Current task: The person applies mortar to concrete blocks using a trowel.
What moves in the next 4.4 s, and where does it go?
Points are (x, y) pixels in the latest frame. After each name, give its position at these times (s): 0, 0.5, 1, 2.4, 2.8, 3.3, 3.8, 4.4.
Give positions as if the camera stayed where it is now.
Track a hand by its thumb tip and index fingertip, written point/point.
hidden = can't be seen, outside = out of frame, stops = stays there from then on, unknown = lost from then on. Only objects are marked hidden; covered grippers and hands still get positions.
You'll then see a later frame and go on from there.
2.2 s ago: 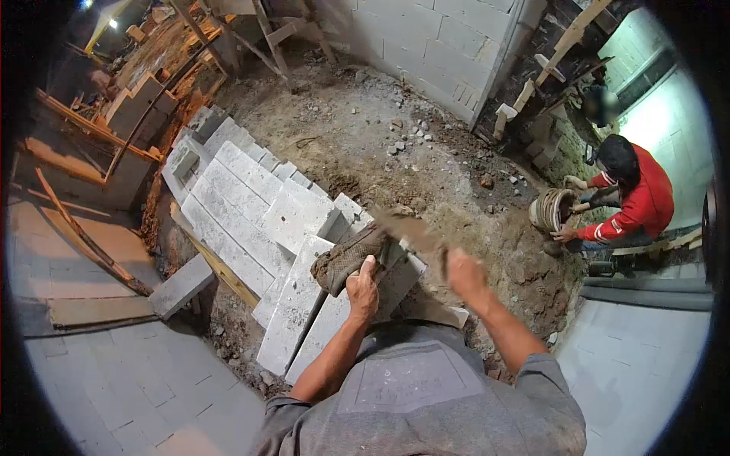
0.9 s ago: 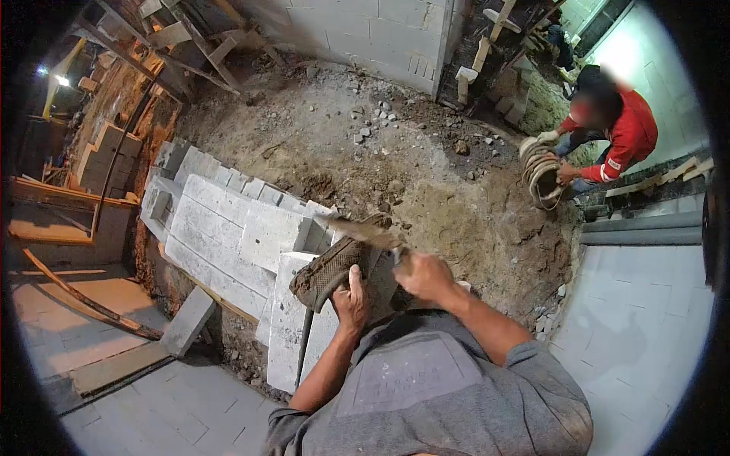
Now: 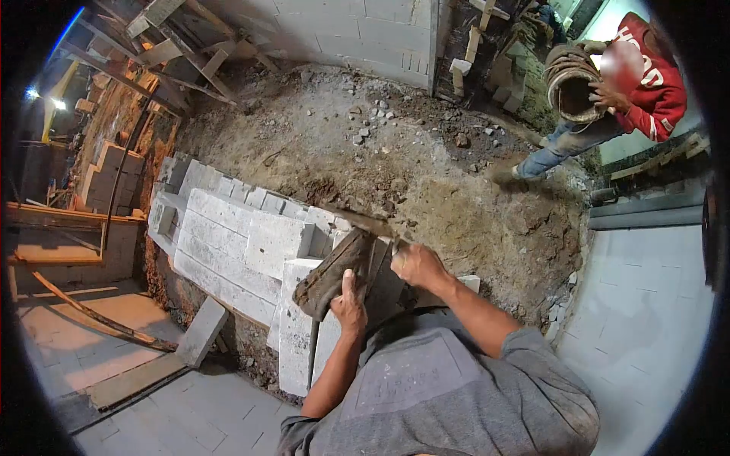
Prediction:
muddy shoe: (336, 271) (343, 268) (348, 261) (349, 267) (349, 268) (350, 268) (343, 270) (349, 273)
trowel with wooden handle: (379, 230) (385, 230) (424, 225) (428, 230) (409, 265) (426, 241) (420, 279) (412, 270)
left hand: (348, 272)/(354, 272) (334, 278)/(340, 282) (330, 275)/(338, 281) (335, 285)/(344, 282) (336, 287)/(341, 281) (335, 287)/(344, 283) (330, 283)/(340, 282) (340, 271)/(337, 251)
right hand: (398, 264)/(403, 260) (396, 262)/(407, 258) (429, 256)/(434, 259) (416, 246)/(417, 249) (411, 259)/(406, 273) (421, 266)/(426, 263) (438, 311)/(442, 299) (444, 284)/(446, 273)

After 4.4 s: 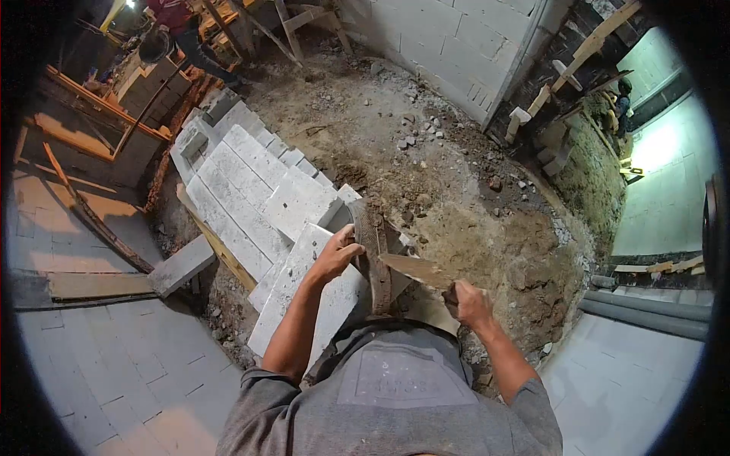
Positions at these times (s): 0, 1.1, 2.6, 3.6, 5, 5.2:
muddy shoe: (372, 253) (385, 251) (371, 253) (367, 274) (370, 285) (367, 279)
trowel with wooden handle: (427, 274) (428, 218) (421, 218) (416, 237) (405, 254) (458, 231)
left hand: (365, 248)/(367, 229) (374, 247)/(382, 226) (358, 229)/(362, 223) (350, 228)/(366, 219) (356, 234)/(371, 226) (354, 239)/(360, 229)
right hand: (450, 297)/(456, 287) (434, 234)/(440, 231) (419, 257)/(429, 258) (428, 270)/(434, 255) (427, 279)/(432, 273) (443, 256)/(451, 265)

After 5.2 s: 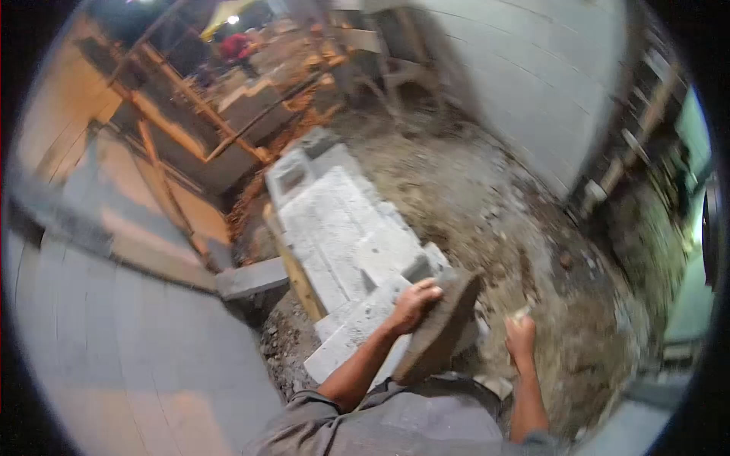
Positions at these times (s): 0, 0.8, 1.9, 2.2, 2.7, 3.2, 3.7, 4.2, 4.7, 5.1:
muddy shoe: (440, 326) (441, 290) (438, 285) (430, 296) (426, 296) (418, 288) (407, 292) (415, 292) (420, 287) (416, 284)
trowel with wooden handle: (525, 299) (502, 296) (493, 322) (539, 301) (493, 324) (510, 337) (530, 325) (513, 342) (500, 321) (530, 324)
left hand: (438, 290)/(444, 282) (443, 292)/(441, 277) (431, 293)/(426, 282) (419, 293)/(414, 283) (406, 295)/(402, 281) (396, 276)/(396, 266) (380, 282)/(372, 269) (395, 280)/(391, 271) (399, 274)/(399, 264) (394, 278)/(395, 269)
right hand: (508, 320)/(512, 329) (501, 326)/(511, 315) (508, 337)/(518, 325) (518, 327)/(523, 333) (485, 323)/(477, 329) (481, 362)/(487, 368) (503, 348)/(505, 349) (502, 365)/(503, 363) (481, 341)/(483, 345) (505, 346)/(507, 352)

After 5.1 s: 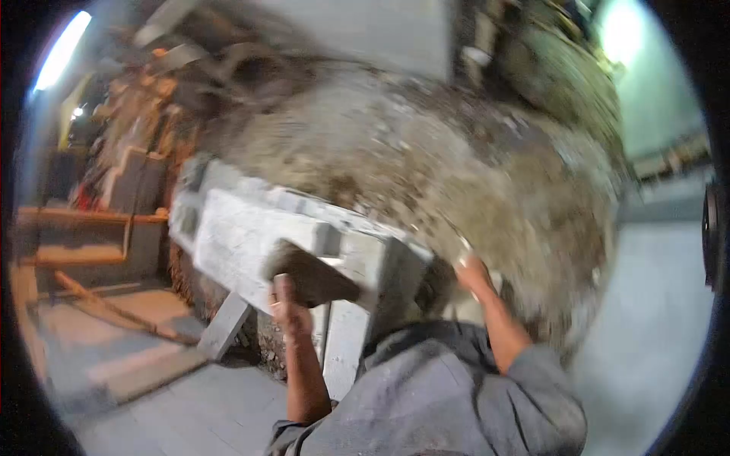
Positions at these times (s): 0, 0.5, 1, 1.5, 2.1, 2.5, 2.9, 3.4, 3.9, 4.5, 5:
muddy shoe: (308, 275) (324, 270) (311, 287) (314, 290) (317, 294) (295, 324) (265, 364) (274, 339) (332, 283) (491, 286) (489, 251)
trowel with wooden handle: (460, 237) (435, 264) (461, 222) (465, 246) (446, 235) (435, 246) (405, 244) (305, 292) (304, 300) stops
left hand: (282, 285)/(281, 273) (302, 293)/(307, 278) (255, 302)/(258, 287) (275, 289)/(272, 283) (263, 304)/(267, 292) (217, 382)/(213, 365) (217, 410)/(214, 386) (219, 419)/(224, 386) (384, 373)/(362, 348) (423, 308)/(419, 296) (360, 323)/(354, 317)
right hand: (455, 263)/(461, 265) (454, 280)/(458, 272) (455, 251)/(462, 253) (448, 267)/(458, 261) (428, 259)/(440, 249) (422, 264)/(433, 250) (407, 269)/(418, 259) (337, 309)/(339, 293) (386, 296)/(382, 296) (494, 288)/(492, 291) (489, 254)/(497, 258)

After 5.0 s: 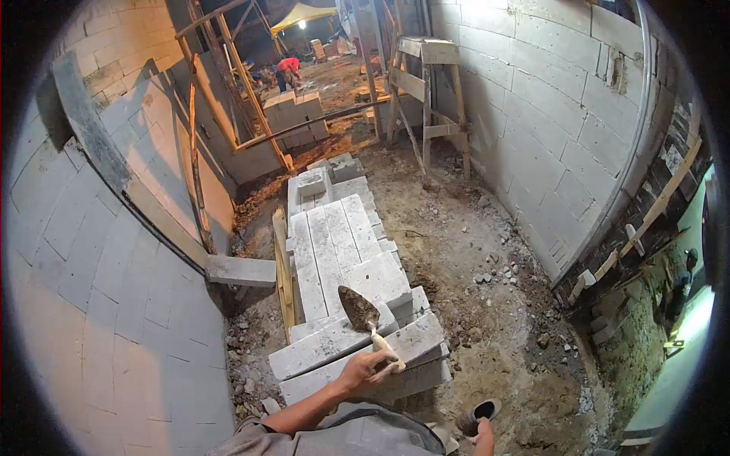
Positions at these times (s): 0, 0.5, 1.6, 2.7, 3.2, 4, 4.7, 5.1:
muddy shoe: (479, 416) (467, 387) hidden hidden hidden hidden hidden hidden
left hand: (395, 367)/(394, 361) (376, 340)/(378, 335) (371, 345)/(368, 343) (366, 345)/(365, 342) (361, 341)/(362, 345) (363, 344)/(363, 341) (365, 345)/(363, 342) (357, 343)/(356, 341)
right hand: (480, 416)/(479, 424) (457, 432)/(459, 435) (449, 369)/(451, 369) (488, 377)/(489, 380) (484, 382)/(486, 385) (496, 382)/(497, 387) (490, 380)/(492, 383) (488, 366)/(490, 366)

